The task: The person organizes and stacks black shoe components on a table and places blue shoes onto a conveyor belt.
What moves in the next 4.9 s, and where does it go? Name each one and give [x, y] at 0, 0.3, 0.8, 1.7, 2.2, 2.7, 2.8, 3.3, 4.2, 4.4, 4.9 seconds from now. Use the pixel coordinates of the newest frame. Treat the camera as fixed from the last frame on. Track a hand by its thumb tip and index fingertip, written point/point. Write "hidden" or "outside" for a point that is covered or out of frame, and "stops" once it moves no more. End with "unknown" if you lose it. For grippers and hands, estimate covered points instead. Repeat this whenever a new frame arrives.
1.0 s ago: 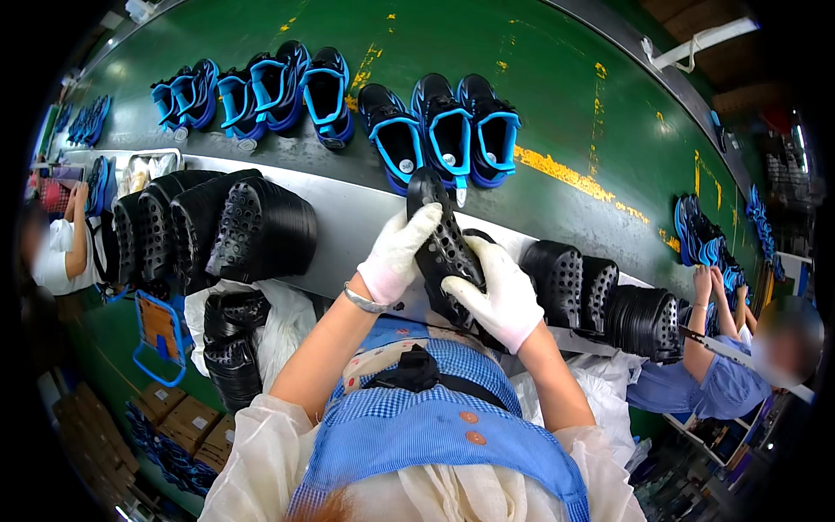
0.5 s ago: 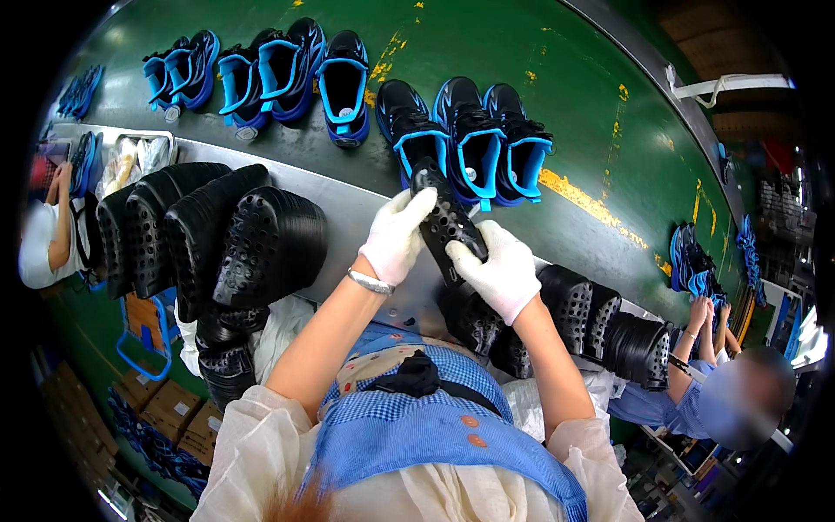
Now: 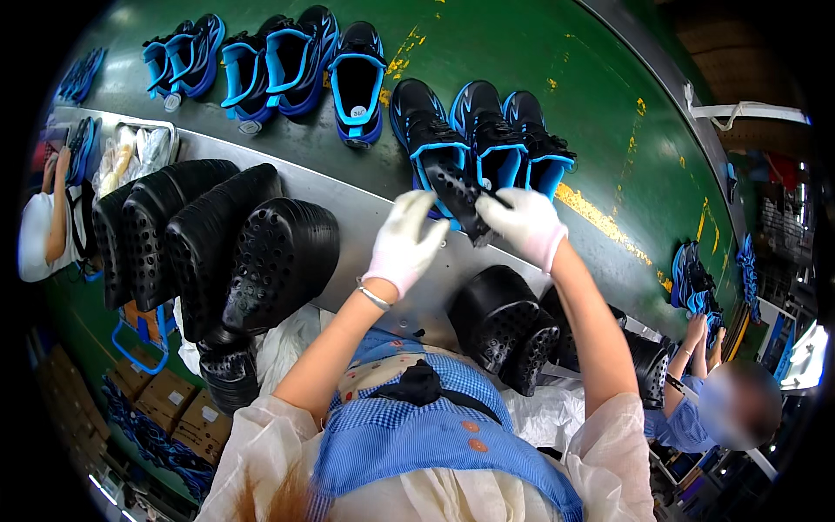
black and blue sneaker: [427, 141] [423, 135] [419, 136] [367, 86] stops
black and blue sneaker: [489, 137] [489, 137] [489, 137] [489, 137] [489, 137] [489, 137] [489, 137] [489, 137] [449, 125] [455, 117] [431, 120]
black perforated shoe insert: [459, 200] [430, 157] hidden hidden hidden hidden hidden hidden hidden hidden hidden
black perforated shoe insert: [506, 335] [506, 335] [506, 335] [506, 335] [506, 335] [519, 326] [518, 319] [495, 196] hidden hidden hidden
left hand: [443, 222]/[433, 197] [452, 218]/[445, 199] [448, 210]/[440, 210] [446, 186]/[445, 161] [478, 288]/[472, 268] [525, 298]/[527, 281] [519, 282]/[518, 268] [469, 204]/[472, 186] [473, 198]/[467, 198] [472, 191]/[460, 187] [503, 253]/[509, 231]
right hand: [478, 202]/[493, 217] [441, 155]/[451, 163] [428, 164]/[432, 166] [520, 371]/[541, 340] [500, 383]/[525, 351] [525, 379]/[540, 331] [523, 362]/[532, 325] [511, 215]/[525, 218] [453, 133]/[451, 129] [469, 152]/[470, 140] [555, 400]/[573, 374]

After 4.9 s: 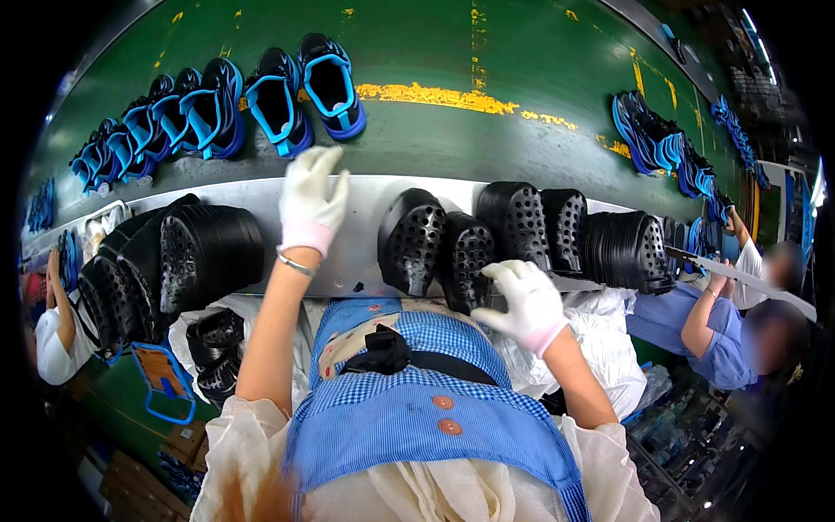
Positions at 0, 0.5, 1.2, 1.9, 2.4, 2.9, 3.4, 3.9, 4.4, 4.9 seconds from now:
black and blue sneaker: [331, 87] [331, 87] [331, 87] [331, 87] [323, 75] [332, 80] [329, 76] [312, 76] [308, 93] [287, 87]
black perforated shoe insert: [471, 261] [471, 261] [407, 225] [360, 116] hidden hidden hidden hidden hidden hidden
left hand: [340, 172]/[337, 152] [396, 226]/[395, 212] [399, 206]/[425, 192] [334, 135]/[325, 114] [359, 129]/[356, 128] [363, 134]/[363, 132] [357, 129]/[353, 133] [348, 115]/[339, 105] [309, 94]/[293, 106] [285, 75]/[273, 69]
right hand: [480, 306]/[490, 269] [474, 311]/[485, 268] [440, 295]/[445, 226] [366, 128]/[396, 130] [323, 95]/[337, 94] [327, 89]/[331, 89] [338, 85]/[341, 86] [345, 97]/[357, 91] [450, 273]/[456, 251] [490, 351]/[498, 336]

